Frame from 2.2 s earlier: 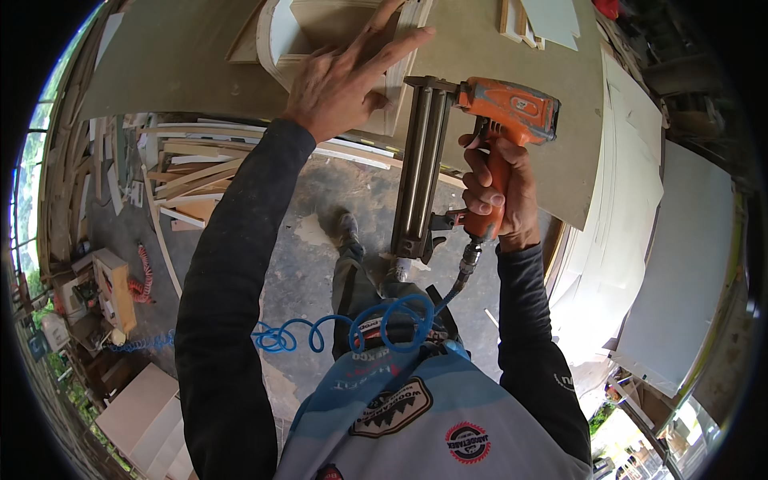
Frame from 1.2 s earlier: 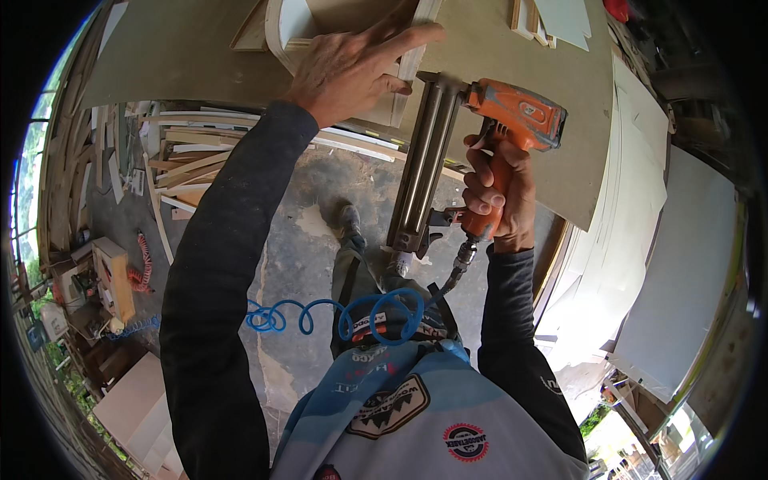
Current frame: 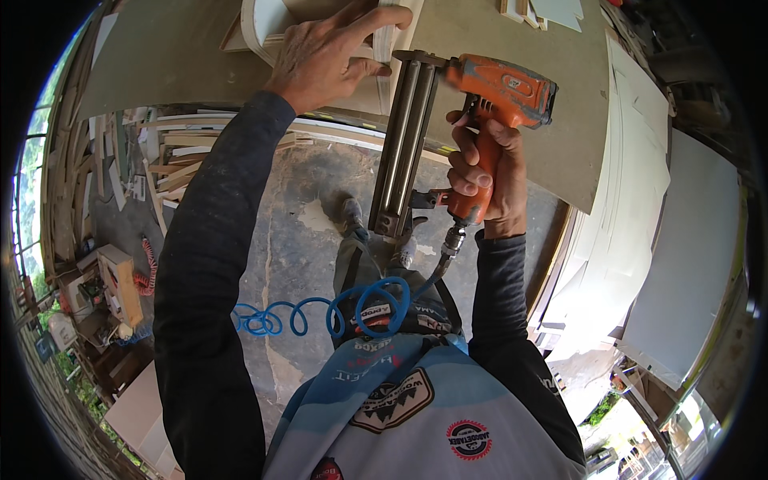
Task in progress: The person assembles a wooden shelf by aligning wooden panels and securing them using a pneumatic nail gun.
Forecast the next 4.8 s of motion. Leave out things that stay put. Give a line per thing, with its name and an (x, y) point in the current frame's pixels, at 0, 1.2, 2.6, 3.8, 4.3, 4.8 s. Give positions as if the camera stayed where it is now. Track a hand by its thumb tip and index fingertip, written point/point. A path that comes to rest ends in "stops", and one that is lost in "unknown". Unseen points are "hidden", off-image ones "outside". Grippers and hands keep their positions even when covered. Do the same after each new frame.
orange pneumatic nail gun: (468, 118) (469, 119) (466, 121) (436, 157) (451, 145) (474, 130)
wooden shelf unit with white interior: (324, 18) (326, 13) outside outside outside outside
left hand: (372, 65)/(397, 22) (365, 62)/(397, 23) (379, 71)/(401, 33) (365, 77)/(357, 12) (298, 20)/(279, 13) outside/(241, 11)
right hand: (496, 122)/(461, 122) (492, 127)/(460, 126) (484, 135)/(450, 133) (446, 157)/(428, 159) (459, 143)/(450, 149) (482, 127)/(467, 133)

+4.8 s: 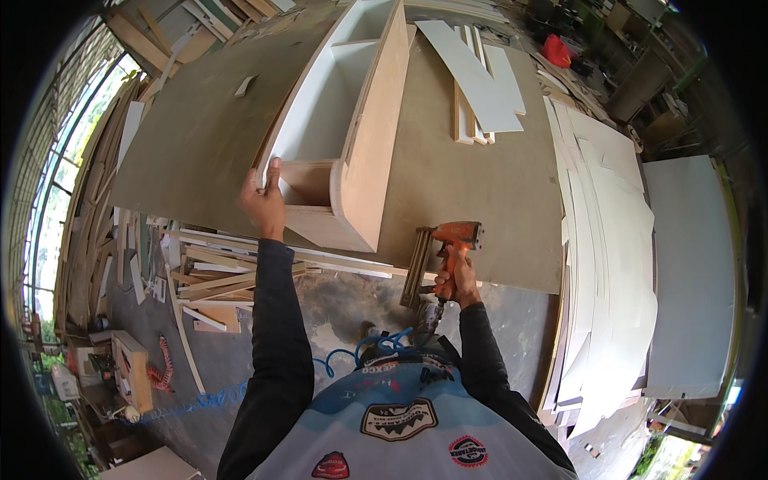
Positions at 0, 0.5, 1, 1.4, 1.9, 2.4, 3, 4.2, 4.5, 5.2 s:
orange pneumatic nail gun: (446, 251) (430, 243) (435, 250) (420, 238) (378, 218) (360, 223) (333, 224) (331, 220) stops
wooden shelf unit with white interior: (344, 114) (312, 130) (302, 142) (295, 149) (272, 155) (275, 170) (276, 172) (278, 170) (277, 162) (277, 157)
left hand: (275, 161)/(261, 167) (222, 181)/(222, 179) (223, 210)/(230, 207) (213, 221)/(214, 222) (327, 235)/(301, 201) (326, 231)/(305, 201) (332, 241)/(307, 201) stops
right hand: (452, 247)/(441, 254) (437, 241)/(427, 248) (438, 251)/(430, 250) (420, 243)/(413, 238) (377, 228)/(375, 231) (359, 237)/(363, 243) (336, 238)/(351, 242) (336, 235)/(343, 241) stops

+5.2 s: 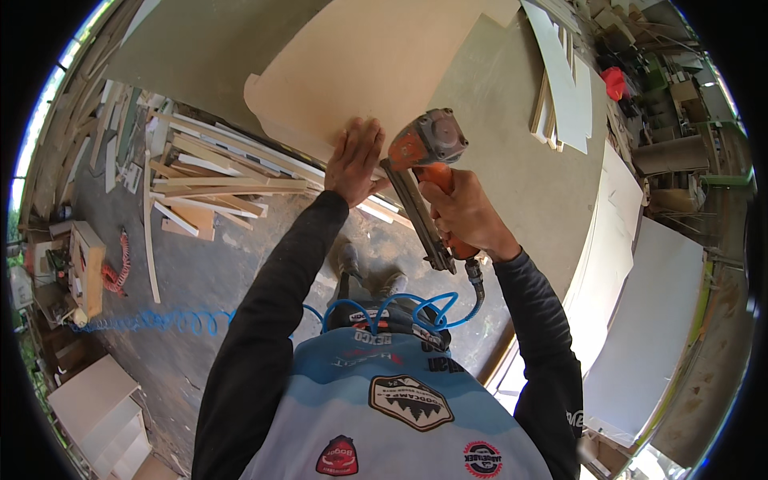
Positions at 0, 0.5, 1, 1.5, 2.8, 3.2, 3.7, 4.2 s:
orange pneumatic nail gun: (426, 166) (393, 157) (362, 142) (351, 133) (308, 111) (308, 108) (302, 106) (296, 104)
wooden shelf unit with white interior: (362, 65) (378, 55) (370, 54) (369, 51) (369, 46) (369, 43) (367, 43) (373, 39)
left hand: (387, 181)/(382, 131) (322, 137)/(290, 86) (314, 134)/(278, 86) (307, 132)/(281, 88) (293, 129)/(284, 92) (290, 130)/(283, 92) (279, 143)/(283, 94) (284, 145)/(291, 95)
right hand: (427, 188)/(430, 197) (406, 177)/(406, 191) (395, 175)/(396, 182) (392, 170)/(394, 179) (358, 147)/(362, 162) (352, 145)/(358, 156) (350, 143)/(356, 155) (337, 135)/(342, 146)

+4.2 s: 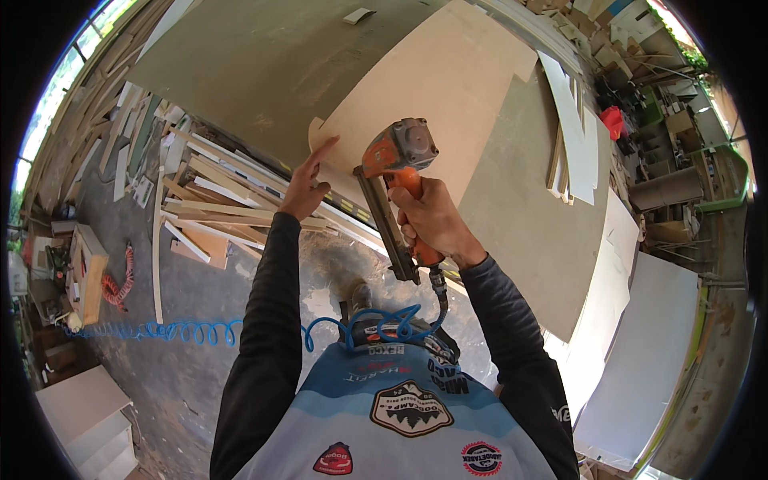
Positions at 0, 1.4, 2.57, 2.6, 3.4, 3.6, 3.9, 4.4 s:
orange pneumatic nail gun: (398, 174) (536, 294) (556, 263) stops
wooden shelf unit with white interior: (420, 96) (446, 105) (528, 152) (528, 152) (520, 146) (515, 142) (507, 138) (502, 140)
left hand: (325, 190)/(337, 141) (345, 142)/(338, 128) (460, 253)/(450, 241) (449, 249)/(438, 237) (415, 178)/(413, 176) (410, 185)/(407, 185) (394, 204)/(388, 203) (364, 242)/(363, 239)
right hand: (394, 192)/(397, 203) (517, 283)/(506, 289) (545, 249)/(537, 267) (546, 251)/(537, 269) (554, 291)/(542, 298) (560, 292)/(547, 295) (606, 428)/(589, 434) (607, 452)/(588, 458)

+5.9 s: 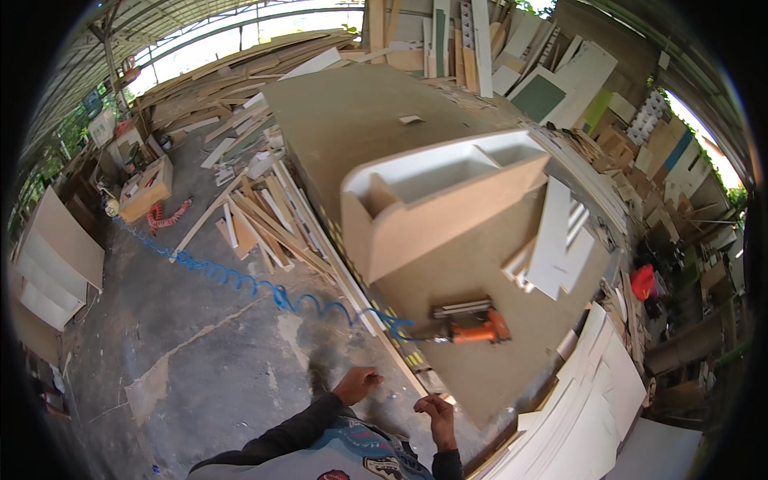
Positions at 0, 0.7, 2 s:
left hand: (380, 381)/(375, 381) (261, 252)/(262, 255) (410, 138)/(409, 130)
right hand: (422, 402)/(418, 405) (467, 225)/(464, 222) (437, 292)/(422, 300)

